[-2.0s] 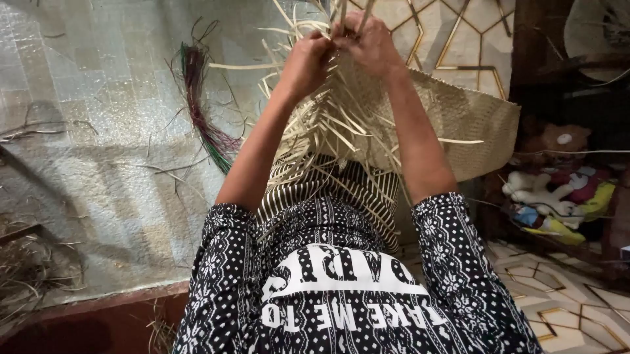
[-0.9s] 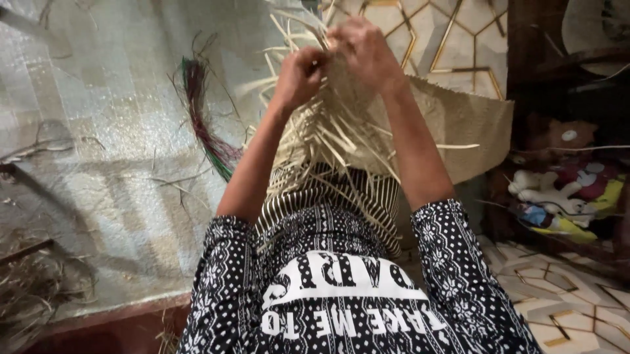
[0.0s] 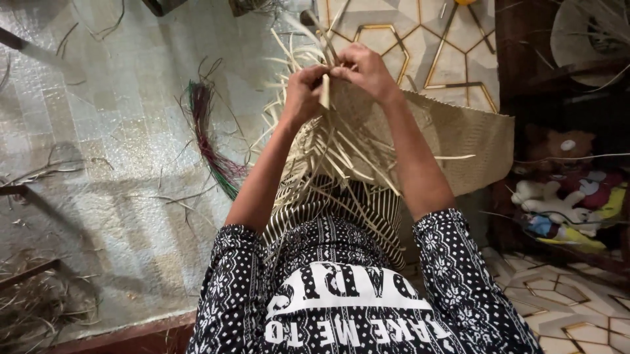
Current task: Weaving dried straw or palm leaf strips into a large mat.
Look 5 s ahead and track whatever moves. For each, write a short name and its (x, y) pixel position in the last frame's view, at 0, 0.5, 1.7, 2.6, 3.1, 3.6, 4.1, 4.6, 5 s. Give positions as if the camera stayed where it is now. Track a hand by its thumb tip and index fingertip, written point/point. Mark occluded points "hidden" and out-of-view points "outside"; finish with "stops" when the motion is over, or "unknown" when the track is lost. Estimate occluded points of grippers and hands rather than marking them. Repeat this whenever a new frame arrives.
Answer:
partly woven straw mat: (372, 134) (371, 137) (368, 162) stops
left hand: (334, 83)/(338, 71) (336, 84)/(337, 83) (357, 106)/(349, 117) (356, 103)/(353, 115) (353, 110)/(357, 112) (351, 87)/(338, 112) (341, 106)/(341, 116) (336, 116)/(339, 120) (330, 113)/(333, 112)
right hand: (335, 74)/(337, 65) (339, 70)/(337, 67) (378, 133)/(378, 130) (422, 231)/(425, 237) (352, 104)/(353, 99) (344, 131)/(351, 133) (347, 120)/(347, 123) (354, 105)/(359, 112) (356, 109)/(360, 115)

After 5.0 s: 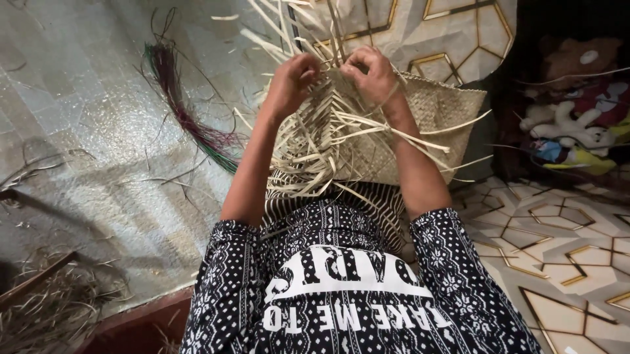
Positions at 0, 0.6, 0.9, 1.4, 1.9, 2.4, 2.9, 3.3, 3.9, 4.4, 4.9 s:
left hand: (315, 74)/(318, 74) (325, 65)/(329, 73) (329, 65)/(329, 78) (331, 71)/(342, 64) (332, 32)/(332, 65) (334, 69)/(336, 70) (333, 60)/(335, 60) (341, 67)/(342, 64) (315, 71)/(318, 74) (338, 66)/(336, 75) (333, 64)/(327, 82)
right hand: (344, 67)/(349, 73) (340, 75)/(345, 80) (369, 54)/(368, 62) (348, 61)/(351, 62) (343, 66)/(345, 65) (345, 68)/(343, 63) (347, 67)/(345, 60) (352, 62)/(348, 59) (352, 56)/(349, 60) stops

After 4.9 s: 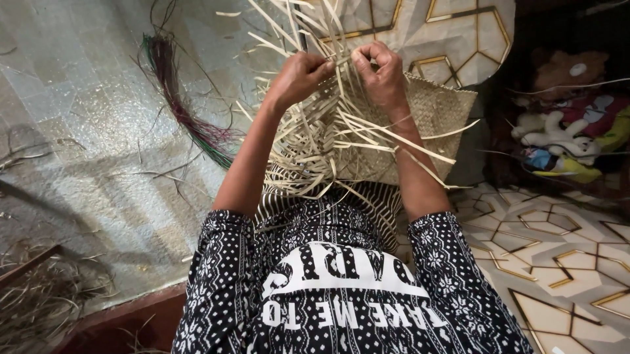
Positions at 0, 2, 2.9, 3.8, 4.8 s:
partly woven straw mat: (360, 124) (354, 124) (348, 124) (352, 123) (355, 117)
left hand: (336, 65)/(329, 82) (333, 64)/(337, 71) (331, 60)/(339, 57) (339, 52)/(344, 61) (338, 51)/(343, 57)
right hand: (356, 55)/(356, 58) outside (333, 38)/(330, 39) (344, 68)/(341, 62) (347, 62)/(350, 62)

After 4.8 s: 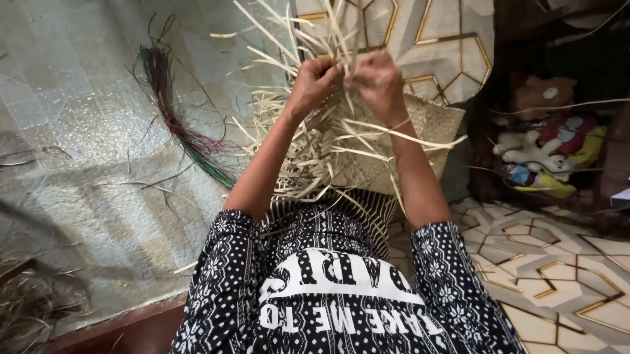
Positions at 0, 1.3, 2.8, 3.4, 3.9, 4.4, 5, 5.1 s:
left hand: (341, 69)/(345, 75) (355, 51)/(355, 66) (351, 61)/(345, 58) (350, 58)/(346, 60) (350, 66)/(350, 60) (347, 81)/(351, 73) (351, 64)/(340, 82) (353, 67)/(351, 75)
right hand: (349, 80)/(352, 80) (353, 73)/(352, 66) (356, 70)/(351, 64) (355, 71)/(351, 64) (355, 71)/(353, 67) (359, 69)/(353, 65) stops

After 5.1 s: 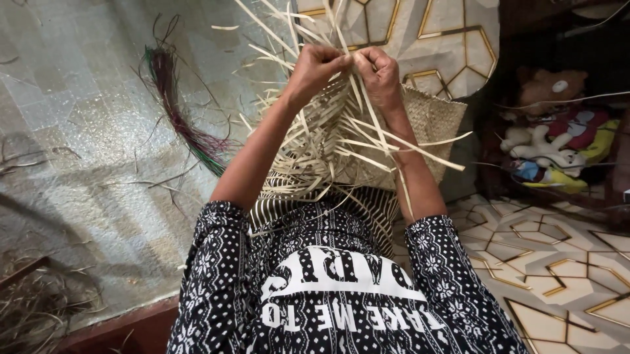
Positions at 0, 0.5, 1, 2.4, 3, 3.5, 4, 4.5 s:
left hand: (350, 61)/(349, 68) (344, 59)/(346, 65) (335, 66)/(337, 72) (346, 65)/(349, 65) (343, 61)/(345, 68) (345, 59)/(345, 66) (344, 56)/(341, 55) (354, 48)/(357, 44)
right hand: (357, 60)/(351, 61) (353, 65)/(350, 60) (359, 68)/(350, 52) (352, 52)/(352, 47) (351, 74)/(351, 73) (354, 52)/(352, 48) (348, 64)/(349, 52) (356, 62)/(353, 51)

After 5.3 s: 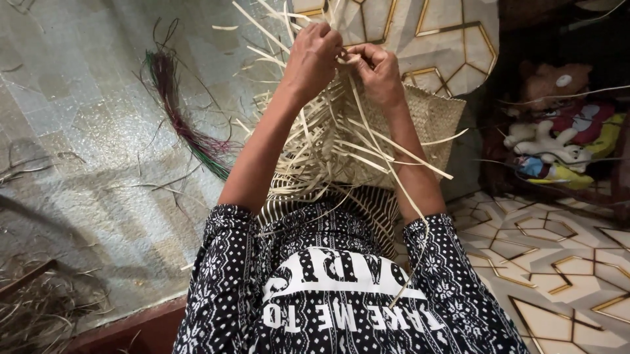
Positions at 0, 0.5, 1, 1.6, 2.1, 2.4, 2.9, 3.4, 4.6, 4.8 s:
left hand: (336, 48)/(335, 50) (346, 56)/(341, 54) (340, 63)/(337, 57) (342, 56)/(346, 59) (346, 58)/(349, 62) (336, 62)/(339, 66) (336, 63)/(344, 61) (341, 55)/(341, 64) (336, 53)/(332, 53) (332, 53)/(329, 55)
right hand: (349, 60)/(345, 52) (354, 57)/(347, 53) (351, 54)/(347, 54) (353, 53)/(350, 53) (359, 43)/(351, 38) (355, 45)/(351, 38) (345, 40)/(345, 37) (349, 53)/(350, 54) (343, 53)/(345, 51) (340, 52)/(340, 52)

